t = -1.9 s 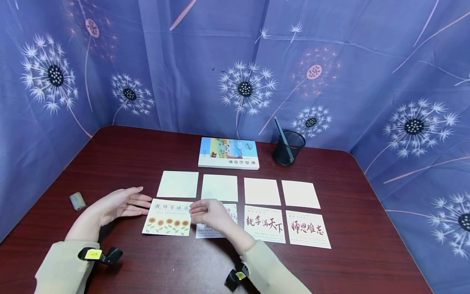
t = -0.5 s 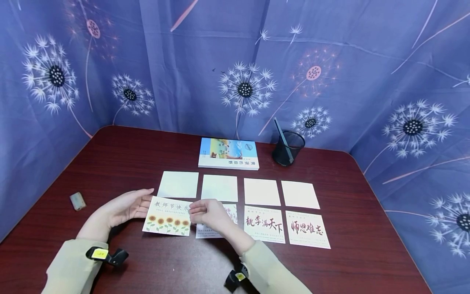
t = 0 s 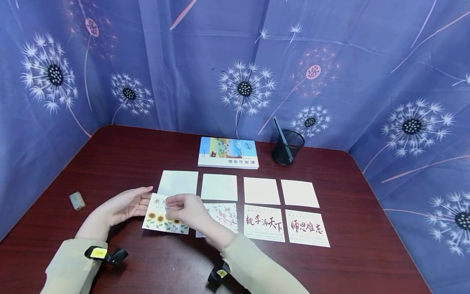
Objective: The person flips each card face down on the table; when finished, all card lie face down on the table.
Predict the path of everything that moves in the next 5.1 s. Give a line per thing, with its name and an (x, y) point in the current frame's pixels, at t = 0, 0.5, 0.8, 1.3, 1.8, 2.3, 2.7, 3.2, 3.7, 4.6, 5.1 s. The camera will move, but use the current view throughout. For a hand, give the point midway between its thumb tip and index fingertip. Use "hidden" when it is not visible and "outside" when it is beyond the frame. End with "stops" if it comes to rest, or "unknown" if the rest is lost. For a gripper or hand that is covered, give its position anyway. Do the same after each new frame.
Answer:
sunflower greeting card: (167, 214) (168, 212) (167, 208) (168, 206) (172, 203) (172, 205) (171, 212) (171, 216) stops
left hand: (160, 195) (160, 191) (160, 185) (162, 178) (166, 178) (165, 183) (166, 190) (168, 193) (168, 194) (189, 194) (195, 196)
right hand: (167, 209) (166, 207) (166, 201) (167, 192) (174, 190) (187, 199) (189, 207) (193, 212) (195, 213) (226, 202) (238, 204)

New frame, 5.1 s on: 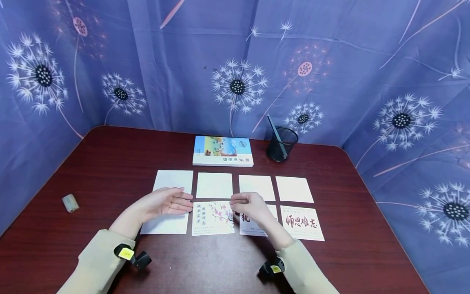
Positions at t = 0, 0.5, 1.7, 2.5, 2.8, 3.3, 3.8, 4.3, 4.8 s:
pink blossom greeting card: (213, 218) (213, 218) (214, 215) (214, 215) (214, 215) (214, 215) (211, 212) (212, 210) (210, 205)
left hand: (190, 195) (191, 195) (193, 194) (197, 198) (199, 199) (200, 200) (200, 196) (200, 193) (201, 182)
right hand: (233, 202) (233, 204) (235, 202) (234, 203) (234, 202) (231, 200) (211, 204) (212, 203) (211, 189)

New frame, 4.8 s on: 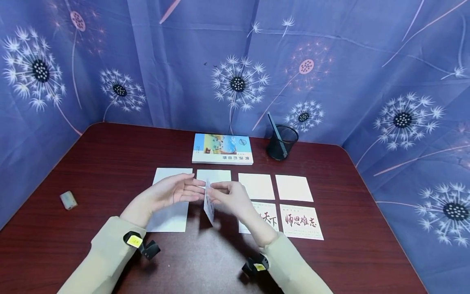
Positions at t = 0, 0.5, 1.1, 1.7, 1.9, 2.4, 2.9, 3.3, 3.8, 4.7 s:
pink blossom greeting card: (209, 203) (210, 201) (212, 204) (210, 214) stops
left hand: (201, 180) (205, 179) (205, 184) (206, 193) (207, 194) (209, 195) (223, 192) (230, 192) (235, 195) (237, 197)
right hand: (210, 188) (214, 185) (226, 195) (230, 206) (232, 206) (236, 205) (252, 199) (274, 200) (278, 202) (278, 201)

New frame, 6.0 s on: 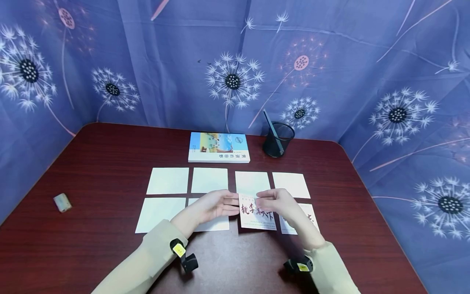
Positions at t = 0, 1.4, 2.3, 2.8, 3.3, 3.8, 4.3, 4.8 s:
left hand: (238, 197) (254, 183) (244, 196) (243, 199) unknown
right hand: (259, 198) (265, 185) (273, 203) (274, 207) (276, 207) (282, 204) (305, 201) (317, 206)

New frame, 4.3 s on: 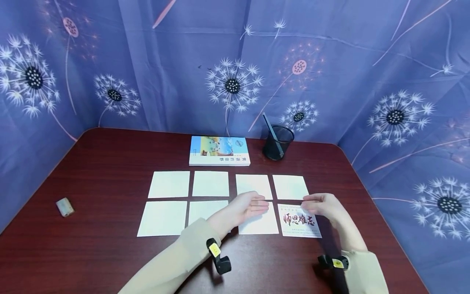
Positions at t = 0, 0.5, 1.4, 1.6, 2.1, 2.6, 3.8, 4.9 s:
card with red calligraphy 师恩难忘: (300, 220) (300, 220) (300, 219) (300, 218) (300, 217) (301, 218) (301, 215) (308, 210)
left hand: (264, 198) (276, 201) (278, 202) (279, 202) (283, 203) (287, 206) (287, 201) (295, 195)
right hand: (305, 203) (317, 208) (315, 206) (315, 206) (314, 206) (314, 206) (292, 201) (317, 193)

